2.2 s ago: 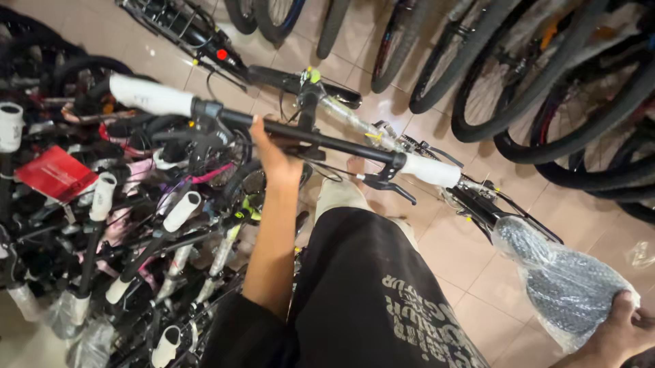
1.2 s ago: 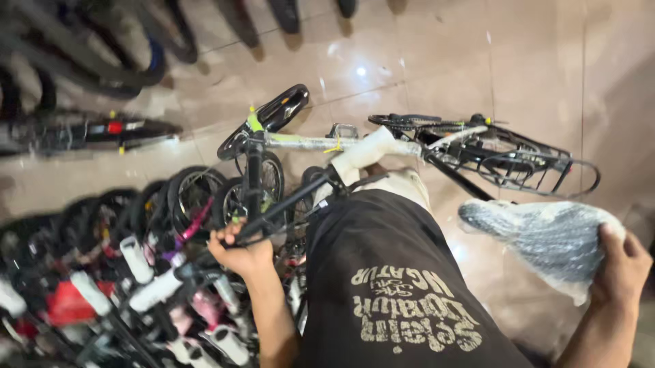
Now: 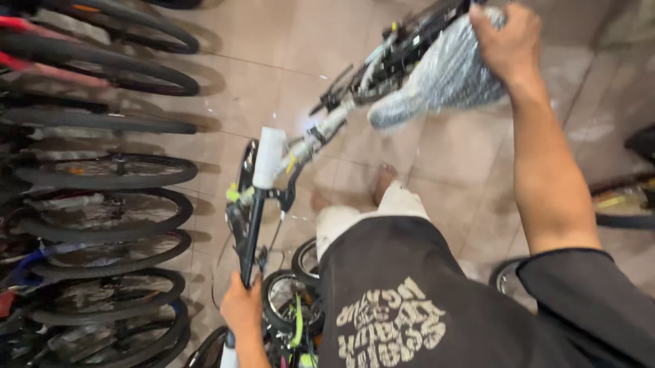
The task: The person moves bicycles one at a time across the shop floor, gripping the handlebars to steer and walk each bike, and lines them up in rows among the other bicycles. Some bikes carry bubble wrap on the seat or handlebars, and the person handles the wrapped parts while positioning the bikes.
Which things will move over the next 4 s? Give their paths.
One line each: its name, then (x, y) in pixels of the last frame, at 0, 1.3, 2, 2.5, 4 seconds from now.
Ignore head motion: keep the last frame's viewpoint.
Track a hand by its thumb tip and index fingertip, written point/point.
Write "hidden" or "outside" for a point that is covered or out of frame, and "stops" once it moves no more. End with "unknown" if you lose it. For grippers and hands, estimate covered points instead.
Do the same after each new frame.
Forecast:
folding bicycle with lime-green accents and bubble-wrapped seat: (333, 121) outside outside outside outside
left hand: (261, 276)/(243, 284) outside outside outside outside
right hand: (473, 18)/(499, 26) outside unknown

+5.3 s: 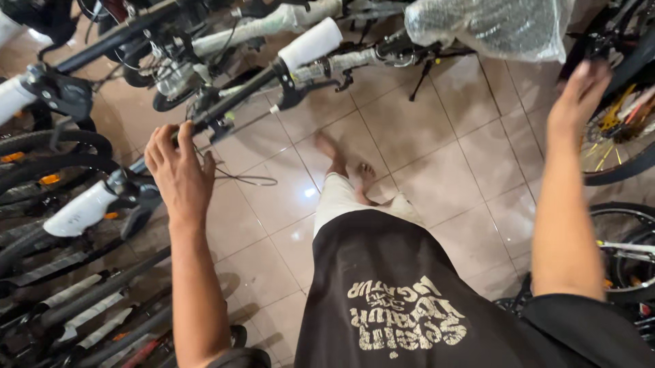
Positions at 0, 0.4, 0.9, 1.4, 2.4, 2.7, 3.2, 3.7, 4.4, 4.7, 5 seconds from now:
folding bicycle with lime-green accents and bubble-wrapped seat: (333, 66) (283, 94) (283, 94) hidden hidden hidden hidden hidden hidden hidden hidden
left hand: (208, 159)/(189, 128) (312, 251)/(299, 239) outside outside outside outside outside outside outside outside outside
right hand: (576, 65)/(587, 55) (389, 218)/(386, 211) (248, 268)/(253, 251) outside outside outside outside outside outside outside outside

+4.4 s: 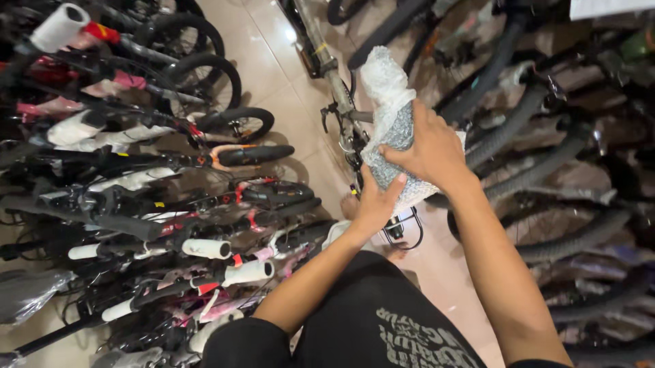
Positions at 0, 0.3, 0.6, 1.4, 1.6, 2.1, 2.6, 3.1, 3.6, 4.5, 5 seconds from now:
folding bicycle with red accents and bubble-wrapped seat: (340, 94) (355, 111) (384, 163) (420, 236) (422, 240) (415, 223) (423, 237) (422, 229) (455, 284) outside outside
left hand: (402, 176)/(377, 153) (419, 205)/(394, 180) (438, 237)/(410, 208) (478, 298)/(463, 257) (448, 183)/(395, 154) (379, 142)/(348, 98) (384, 178)/(350, 141) (398, 167)/(355, 141) (439, 267)/(412, 221) (465, 342)/(464, 313) outside/(485, 353)
right hand: (383, 153)/(419, 100) (402, 182)/(437, 130) (425, 219)/(460, 168) (488, 310)/(526, 266) (482, 316)/(516, 277) (456, 321)/(491, 279) (475, 343)/(507, 304) (451, 326)/(486, 301) outside/(519, 357) outside unknown

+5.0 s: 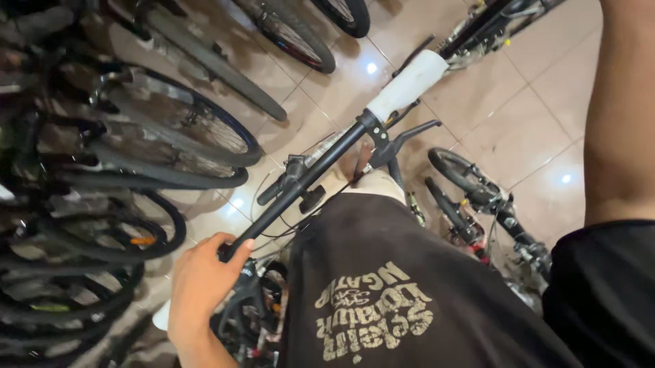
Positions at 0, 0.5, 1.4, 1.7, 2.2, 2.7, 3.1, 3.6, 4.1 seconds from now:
folding bicycle with red accents and bubble-wrapped seat: (394, 107) (401, 74) (481, 15) (515, 16) (601, 53) outside outside outside outside
left hand: (252, 241)/(234, 239) (258, 196)/(248, 205) (334, 192)/(319, 208) (379, 201)/(357, 211) (472, 225)/(438, 225) (588, 181)/(543, 183) outside/(615, 124) outside outside

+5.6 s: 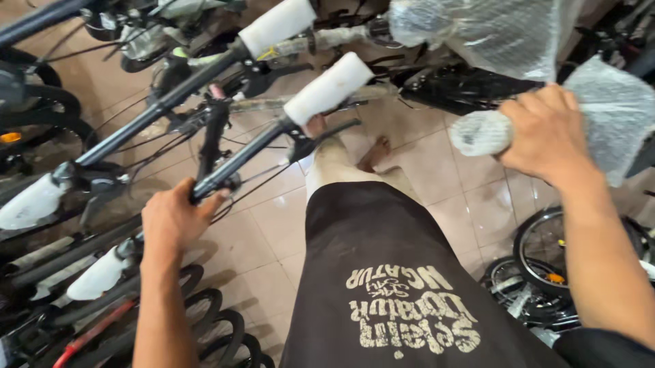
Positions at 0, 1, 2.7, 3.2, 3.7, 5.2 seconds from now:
folding bicycle with red accents and bubble-wrapped seat: (327, 100) (340, 113) (350, 109) (348, 101) (338, 99) (384, 92)
left hand: (226, 192)/(196, 195) (221, 164)/(183, 181) (227, 134)/(190, 150) (232, 138)/(193, 156) (245, 140)/(205, 155) (253, 132)/(215, 143)
right hand: (504, 142)/(506, 117) (494, 116)/(515, 94) unknown

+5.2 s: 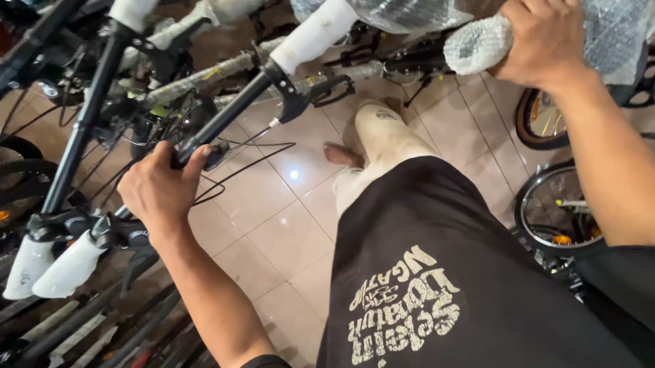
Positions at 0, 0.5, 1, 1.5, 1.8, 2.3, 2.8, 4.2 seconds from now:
folding bicycle with red accents and bubble-wrapped seat: (327, 80) (304, 82) (302, 71) (319, 72) (323, 63) (327, 85) (327, 94) (305, 293)
left hand: (209, 149)/(172, 168) (204, 132)/(163, 155) (216, 130)/(175, 154) (226, 131)/(188, 154) (198, 140)/(163, 166) (203, 180)/(174, 196) (203, 205)/(159, 198) (396, 346)/(393, 349)
right hand: (488, 49)/(511, 33) (482, 34)/(505, 6) (497, 41)/(521, 8) (504, 37)/(526, 10) (479, 40)/(500, 12) (471, 75)/(478, 52) (506, 108)/(537, 55) (377, 334)/(370, 329)

